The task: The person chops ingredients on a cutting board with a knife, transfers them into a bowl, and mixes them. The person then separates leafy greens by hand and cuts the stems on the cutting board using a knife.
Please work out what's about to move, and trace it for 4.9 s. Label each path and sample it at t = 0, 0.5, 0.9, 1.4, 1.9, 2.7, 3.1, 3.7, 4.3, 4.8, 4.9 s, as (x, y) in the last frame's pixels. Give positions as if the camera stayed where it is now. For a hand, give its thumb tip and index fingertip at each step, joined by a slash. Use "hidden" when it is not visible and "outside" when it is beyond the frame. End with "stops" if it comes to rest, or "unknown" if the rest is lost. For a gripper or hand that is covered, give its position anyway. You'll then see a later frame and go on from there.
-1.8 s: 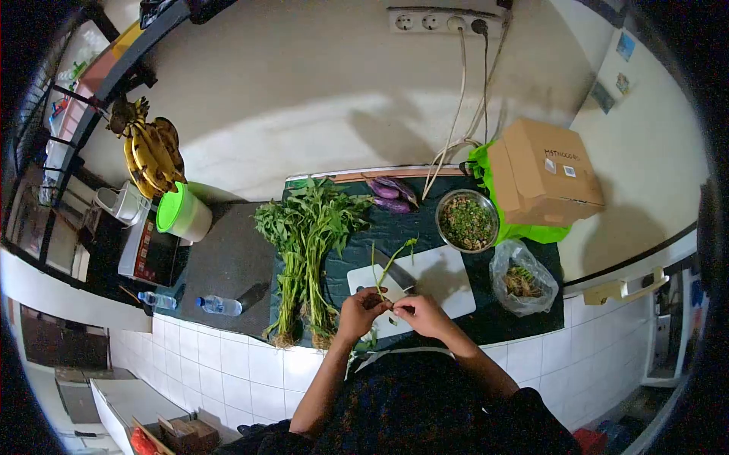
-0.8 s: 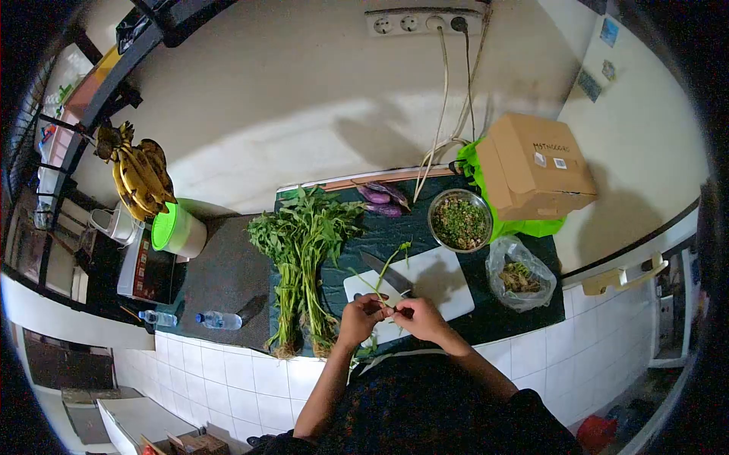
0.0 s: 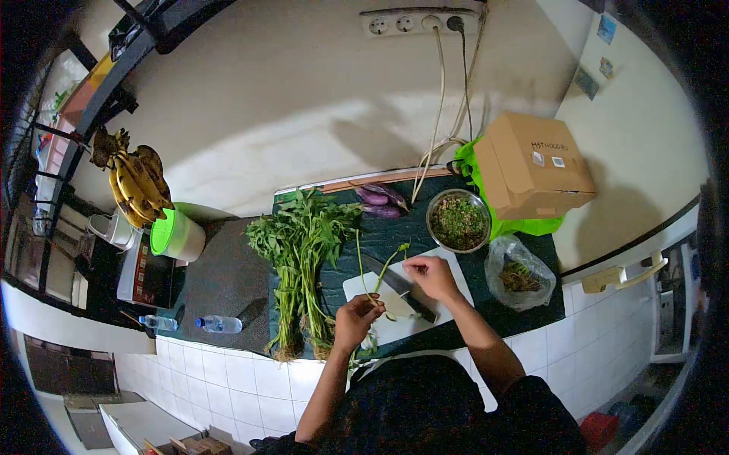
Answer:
black-handled kitchen knife: (400, 288) (400, 288) (400, 288) (400, 288) (406, 289) (439, 297) (424, 308) (435, 291) (431, 311) (435, 295) (427, 303)
long water spinach sprig: (371, 296) (375, 292) (378, 294) (374, 299) (376, 300) (367, 298) (367, 299) (368, 296) (370, 290) (389, 298) (391, 300)
left hand: (383, 309)/(379, 300) (383, 301)/(379, 292) (391, 307)/(388, 297) (387, 322)/(388, 309) (382, 324)/(379, 314) (394, 321)/(395, 314) (394, 328)/(394, 323) (410, 309)/(406, 303) (366, 306)/(364, 298) (377, 319)/(376, 316) (379, 321)/(379, 318)
right hand: (408, 271)/(408, 265) (393, 309)/(393, 307) (398, 311)/(399, 308) (403, 266)/(407, 248) (418, 305)/(419, 294) (453, 315)/(462, 317) (438, 330)/(447, 329) (449, 313)/(457, 315) (450, 325)/(461, 324) (443, 310)/(453, 309) (436, 315)/(446, 312)

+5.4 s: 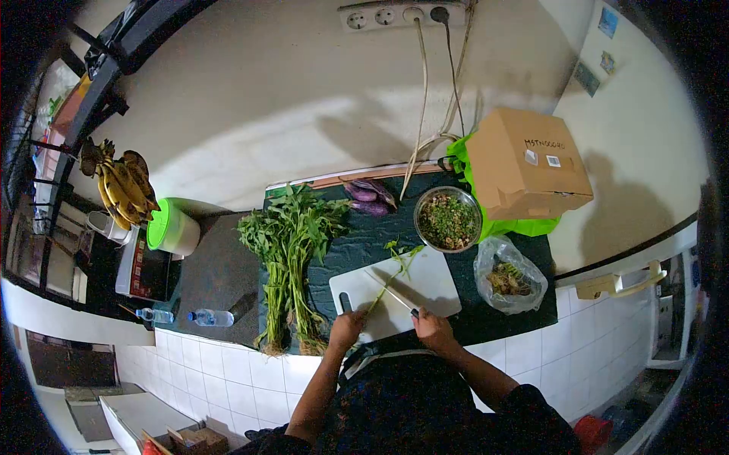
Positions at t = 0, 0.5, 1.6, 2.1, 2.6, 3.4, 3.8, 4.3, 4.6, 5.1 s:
black-handled kitchen knife: (402, 299) (394, 293) (394, 306) (399, 298) (389, 302) (361, 287) stops
long water spinach sprig: (375, 301) (374, 314) (380, 300) (373, 301) (355, 304) (371, 321) (372, 311) (360, 284) (359, 277) (368, 285)
left hand: (363, 321)/(363, 316) (365, 328)/(362, 329) (375, 316)/(377, 310) (367, 309)/(369, 302) (355, 301)/(353, 294) (377, 319)/(377, 304) (367, 330)/(365, 321) (355, 297)/(355, 289) (354, 283)/(355, 280) (363, 300)/(364, 284)
right hand: (413, 319)/(423, 313) (402, 311)/(410, 311) (407, 326)/(416, 323) (402, 311)/(413, 311) (402, 319)/(411, 314) (380, 305)/(379, 308) (379, 304)/(378, 307) (384, 275)/(387, 273) (376, 269)/(372, 265) (384, 280)/(382, 277)

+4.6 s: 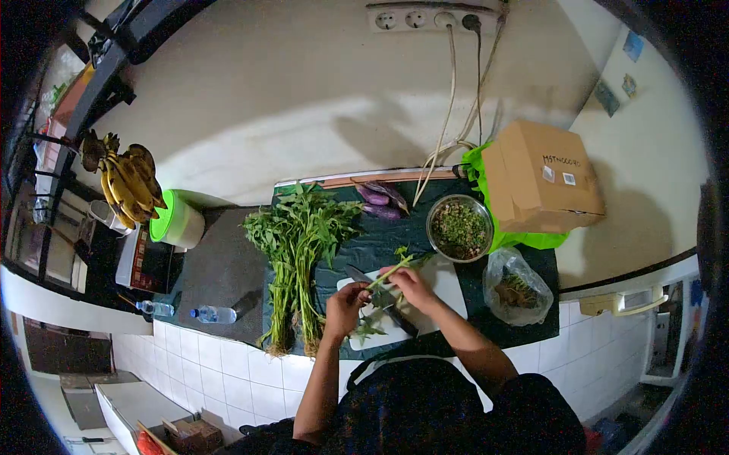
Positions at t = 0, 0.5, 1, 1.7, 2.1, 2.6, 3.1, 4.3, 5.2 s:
left hand: (366, 291)/(367, 287) (375, 309)/(377, 293) (368, 315)/(366, 299) (372, 311)/(365, 299) (367, 310)/(361, 299) (372, 315)/(368, 307) (372, 309)/(366, 302) (364, 309)/(362, 299) (372, 307)/(370, 301)
right hand: (389, 277)/(384, 273) (397, 289)/(394, 285) (403, 283)/(404, 282) (375, 297)/(377, 293) (372, 300)/(372, 296) (375, 304)/(377, 301) (377, 302)/(383, 300) (369, 304)/(368, 299) (377, 307)/(379, 304)

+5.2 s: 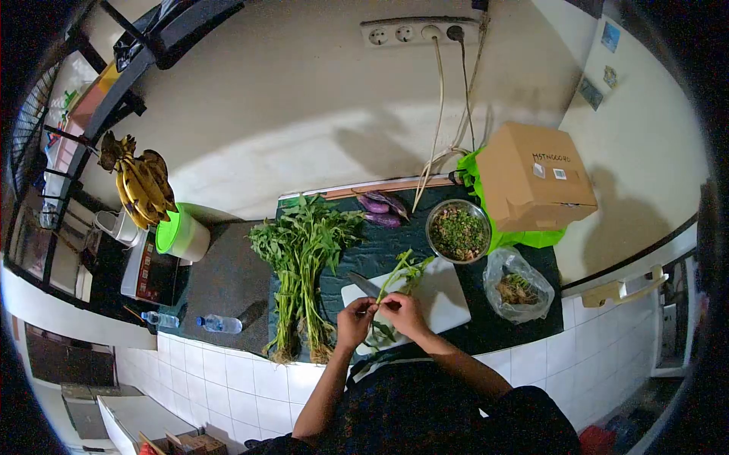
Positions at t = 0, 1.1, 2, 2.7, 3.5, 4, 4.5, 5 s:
long water spinach sprig: (379, 296) (374, 295) (350, 289) (348, 294) (357, 288) (353, 286) (366, 284) (357, 283)
right hand: (380, 306)/(382, 304) (378, 308)/(378, 302) (398, 269)/(398, 256) (377, 316)/(378, 312) (392, 302)/(393, 299) (389, 308)/(386, 302) (385, 322)/(387, 318) (400, 294)/(402, 292)

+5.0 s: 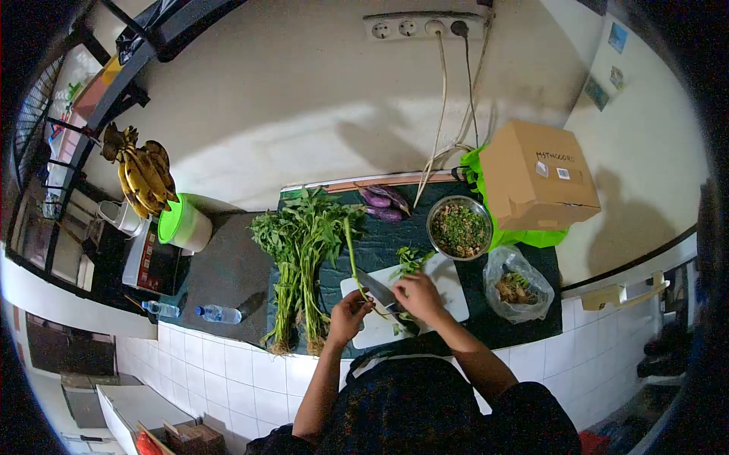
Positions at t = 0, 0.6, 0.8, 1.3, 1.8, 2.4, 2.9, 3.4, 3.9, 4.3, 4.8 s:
long water spinach sprig: (355, 276) (344, 283) (340, 287) (342, 283) (349, 283) (349, 274) (359, 272) (348, 262) (347, 261) (366, 287) (360, 282)
left hand: (371, 305)/(368, 292) (369, 305)/(366, 290) (376, 310)/(371, 294) (377, 310)/(374, 297) (371, 306)/(367, 289) (374, 305)/(366, 287) (370, 305)/(362, 288) (368, 303)/(362, 292) (354, 299)/(355, 292) (342, 314)/(345, 310) (333, 308)/(338, 307)
right hand: (398, 289)/(400, 287) (383, 317)/(383, 312) (384, 313)/(384, 309) (388, 308)/(390, 306) (391, 289)/(390, 277) (381, 312)/(384, 307) (401, 276)/(404, 271) (382, 306)/(383, 303) (387, 312)/(389, 309) (405, 295)/(408, 285) (401, 281)/(400, 270)

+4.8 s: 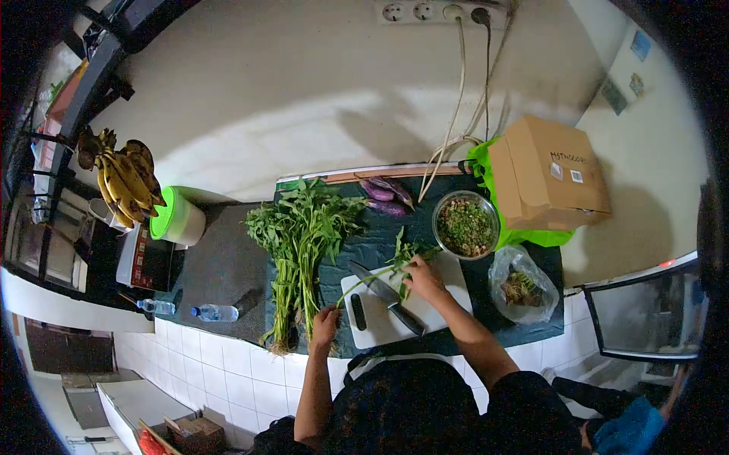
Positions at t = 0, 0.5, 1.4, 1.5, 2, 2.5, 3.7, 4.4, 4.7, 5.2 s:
long water spinach sprig: (362, 282) (369, 289) (367, 289) (362, 284) (362, 284) (364, 282) (341, 281) (342, 289) (349, 291) (350, 296)
short green stem piece: hidden (409, 289) (409, 289) (409, 289) (409, 289) (409, 289) (408, 296) (404, 290) (389, 268) (372, 263)
left hand: (335, 310)/(340, 308) (343, 314)/(349, 316) (335, 317)/(342, 317) (330, 314)/(338, 314) (331, 309)/(337, 311) (334, 311)/(341, 309) (317, 308)/(326, 312) (336, 326)/(335, 321) (346, 324)/(343, 322) (345, 326)/(342, 319)
right hand: (406, 281)/(404, 270) (410, 245)/(405, 237) (418, 262)/(422, 259) (422, 268)/(424, 265) (428, 281)/(431, 274) (430, 277)/(437, 271) (414, 298)/(412, 294) (393, 304)/(398, 293) (387, 278)/(392, 265) (384, 302)/(390, 286)

